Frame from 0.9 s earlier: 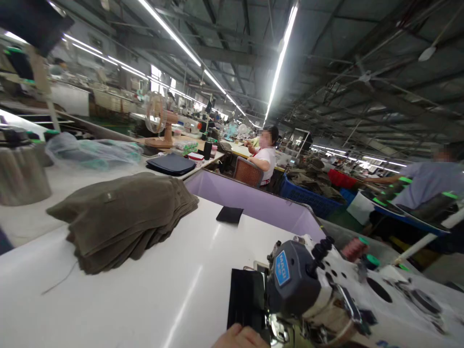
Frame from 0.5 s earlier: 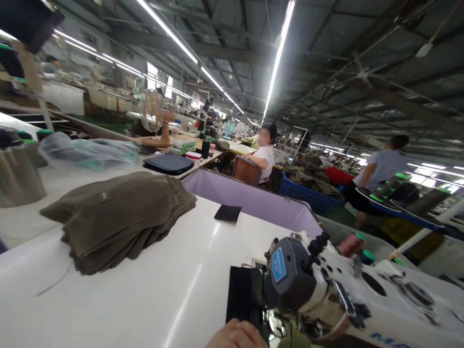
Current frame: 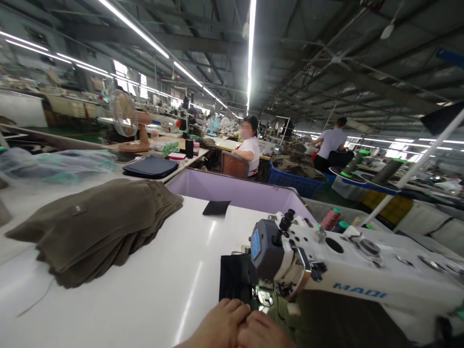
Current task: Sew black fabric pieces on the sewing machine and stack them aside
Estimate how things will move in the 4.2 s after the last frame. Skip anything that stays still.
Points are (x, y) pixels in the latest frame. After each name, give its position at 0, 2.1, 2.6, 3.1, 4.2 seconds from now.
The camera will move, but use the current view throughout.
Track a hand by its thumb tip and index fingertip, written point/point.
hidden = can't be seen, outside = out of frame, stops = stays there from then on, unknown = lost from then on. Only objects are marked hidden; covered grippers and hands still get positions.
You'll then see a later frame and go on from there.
black fabric piece: (235, 280) (243, 291) (248, 295) (243, 297) (243, 283)
left hand: (247, 342)/(247, 325) (233, 343)/outside unknown
right hand: (239, 345)/outside outside outside outside (267, 335)/(263, 333)

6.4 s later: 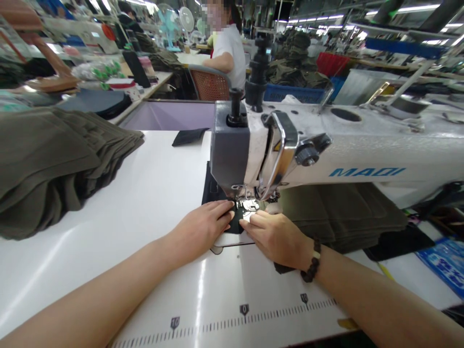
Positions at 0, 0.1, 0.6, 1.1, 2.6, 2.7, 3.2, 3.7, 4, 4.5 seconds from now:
black fabric piece: (220, 196) (221, 197) (214, 188) (211, 185) (190, 232) (189, 228) (190, 224) (191, 207) (192, 198) (189, 195)
left hand: (229, 224)/(234, 216) (228, 229)/(234, 223) (230, 216)/(236, 211) (231, 211)/(234, 210) (236, 250)/(234, 250) (231, 248)/(233, 251) (228, 244)/(232, 246) (223, 223)/(234, 217) (223, 213)/(234, 206) (217, 215)/(226, 208)
right hand: (249, 232)/(245, 231) (247, 235)/(245, 234) (247, 231)/(244, 228) (247, 232)/(244, 229) (247, 252)/(248, 246) (247, 255)/(247, 247) (244, 252)/(244, 242) (243, 236)/(240, 218) (243, 237)/(241, 220) (245, 235)/(241, 230)

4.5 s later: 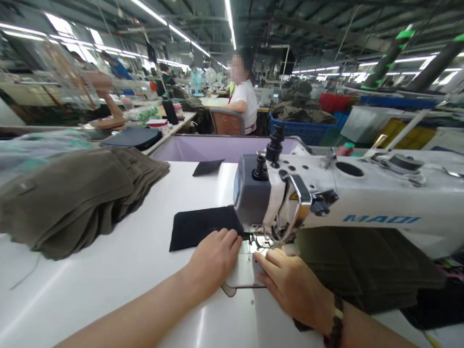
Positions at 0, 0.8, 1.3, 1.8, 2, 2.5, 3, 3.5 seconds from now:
black fabric piece with olive reverse: hidden (343, 250) (347, 259) (342, 259) (341, 288) outside (203, 318) outside
left hand: (232, 249)/(241, 241) (231, 256)/(238, 244) (225, 301)/(236, 274) (228, 320)/(240, 289) (246, 336)/(261, 296) outside outside/(174, 313) outside
right hand: (261, 275)/(256, 268) (313, 254)/(315, 258) (314, 254)/(316, 259) (327, 234)/(319, 238) (375, 280)/(355, 269) unknown

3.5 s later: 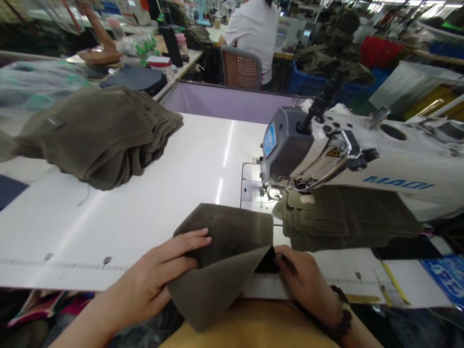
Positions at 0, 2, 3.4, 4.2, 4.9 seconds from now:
black fabric piece with olive reverse: (221, 256) (228, 230) (228, 231) (230, 233) (236, 233)
right hand: (276, 258)/(268, 260) (270, 231)/(264, 225) (270, 231)/(264, 225) (267, 231)/(264, 228) (243, 252)/(240, 232)

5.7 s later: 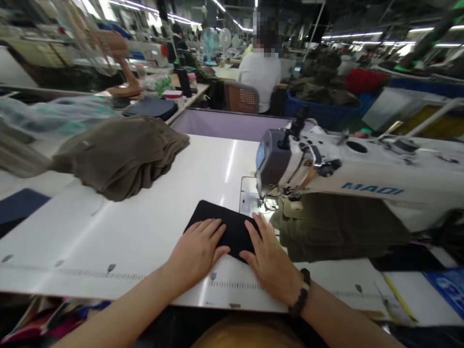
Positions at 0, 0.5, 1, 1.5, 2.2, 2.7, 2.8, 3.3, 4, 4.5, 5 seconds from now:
black fabric piece with olive reverse: (226, 227) (253, 206) (254, 202) (254, 200) (249, 197) (244, 188) (243, 186) (242, 181) (239, 177) (225, 213) (226, 209)
left hand: (226, 244)/(227, 227) (256, 212)/(254, 204) (258, 210)/(255, 198) (258, 208)/(254, 198) unknown
right hand: (244, 250)/(246, 224) (264, 232)/(262, 223) (266, 228)/(264, 215) (266, 227)/(264, 215) (265, 232)/(265, 225) (265, 226)/(264, 215) (265, 225)/(264, 213) (264, 224)/(264, 212) (265, 224)/(264, 212) (267, 237)/(269, 234) (266, 231)/(267, 229)

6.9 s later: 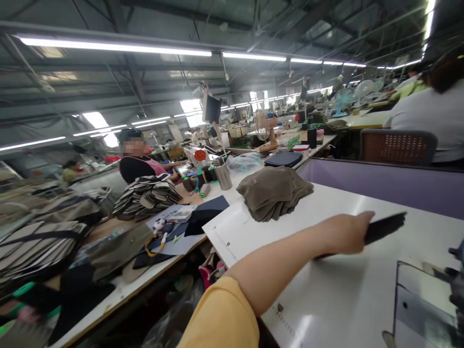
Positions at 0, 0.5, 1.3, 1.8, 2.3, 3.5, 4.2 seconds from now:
black fabric piece with olive reverse: (373, 231) (357, 293) (394, 290) (436, 312) (431, 302) (428, 297) (410, 272)
left hand: (359, 241)/(372, 213) (337, 272)/(340, 242) (400, 338)/(413, 318) outside/(452, 326) outside/(455, 327) (453, 345)/(448, 324) (462, 346)/outside

